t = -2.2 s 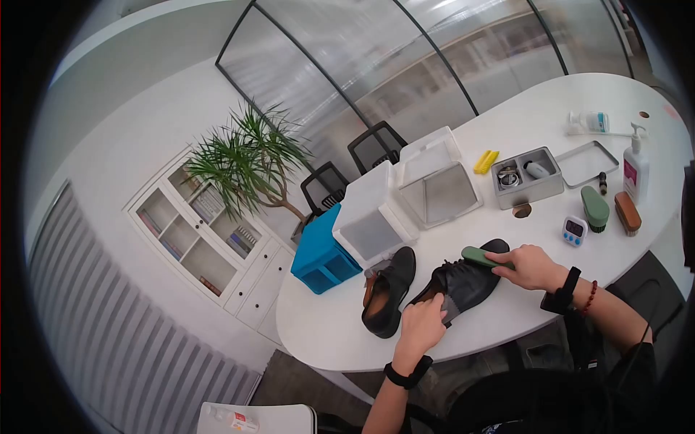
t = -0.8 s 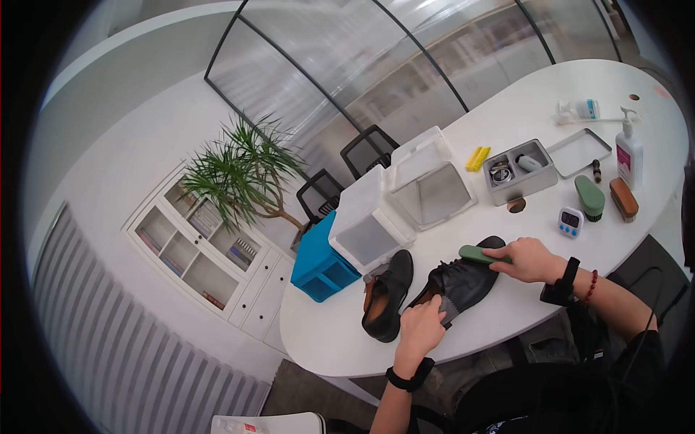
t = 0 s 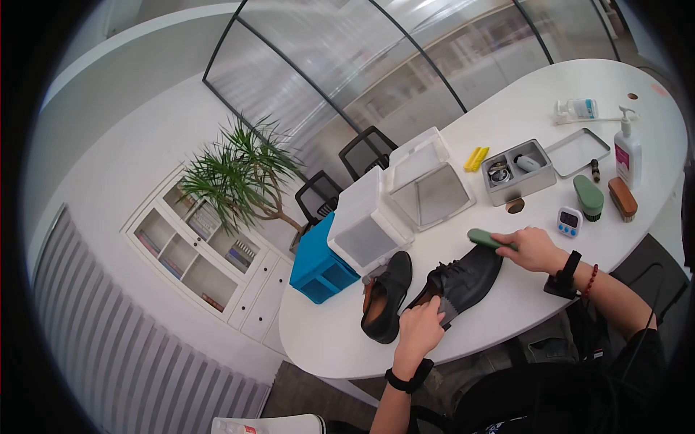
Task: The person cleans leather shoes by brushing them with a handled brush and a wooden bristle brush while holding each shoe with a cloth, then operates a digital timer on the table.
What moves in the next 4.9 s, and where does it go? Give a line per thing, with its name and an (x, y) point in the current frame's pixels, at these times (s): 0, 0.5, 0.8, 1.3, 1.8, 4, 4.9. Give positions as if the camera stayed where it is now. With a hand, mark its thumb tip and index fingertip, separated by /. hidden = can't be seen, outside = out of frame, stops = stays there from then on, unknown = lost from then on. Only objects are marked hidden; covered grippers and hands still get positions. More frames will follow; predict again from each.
green handled shoe brush: (488, 239) (488, 239) (479, 254) (479, 256) (486, 248) (483, 252) (486, 245)
right hand: (501, 249)/(496, 235) (501, 252)/(497, 238) (493, 266)/(487, 254) (493, 269)/(486, 255) (500, 265)/(494, 251) (496, 265)/(489, 253) (500, 258)/(495, 245)

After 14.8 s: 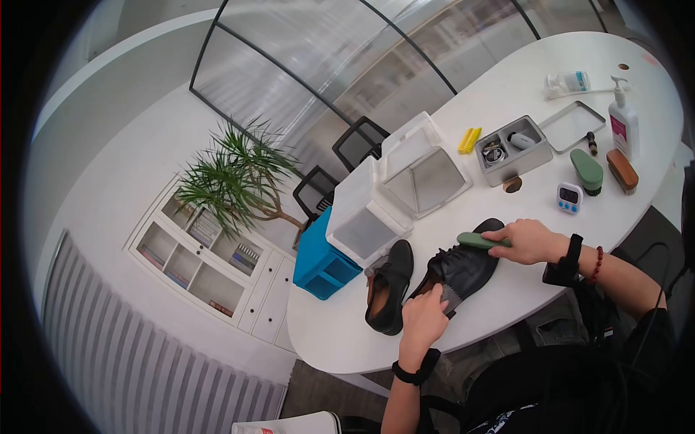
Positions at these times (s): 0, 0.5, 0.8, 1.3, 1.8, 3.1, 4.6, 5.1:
green handled shoe brush: (478, 241) (476, 242) (485, 227) (485, 226) (485, 226) (478, 239) (484, 228) (486, 222)
right hand: (493, 252)/(486, 238) (490, 252)/(483, 239) (499, 237)/(495, 227) (499, 238)/(496, 226) (500, 237)/(496, 223) (493, 250)/(488, 237) (499, 237)/(494, 224) (500, 234)/(497, 222)

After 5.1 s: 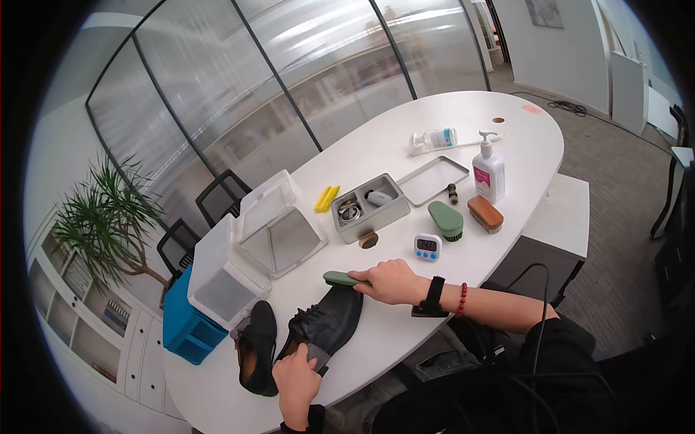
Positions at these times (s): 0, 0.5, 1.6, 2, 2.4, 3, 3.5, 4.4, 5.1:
green handled shoe brush: (343, 279) (341, 284) (336, 297) (336, 297) (339, 293) (341, 290) (340, 291) (334, 299) (340, 288)
right hand: (358, 289)/(354, 278) (354, 293)/(350, 278) (349, 306)/(341, 294) (352, 303)/(347, 291) (354, 302)/(349, 289) (355, 300)/(350, 287) (355, 299)/(349, 288) (349, 307)/(341, 296) (356, 298)/(352, 284)

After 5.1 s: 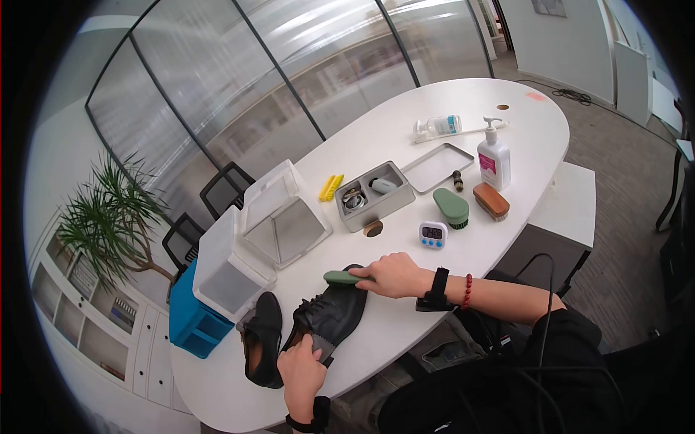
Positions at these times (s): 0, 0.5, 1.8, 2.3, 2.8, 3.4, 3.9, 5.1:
green handled shoe brush: (344, 278) (346, 272) (334, 289) (337, 289) (341, 285) (342, 285) (343, 278) (344, 276)
right hand: (360, 289)/(356, 274) (360, 285)/(355, 271) (350, 291)/(342, 282) (353, 296)/(345, 286) (355, 298)/(346, 281) stops

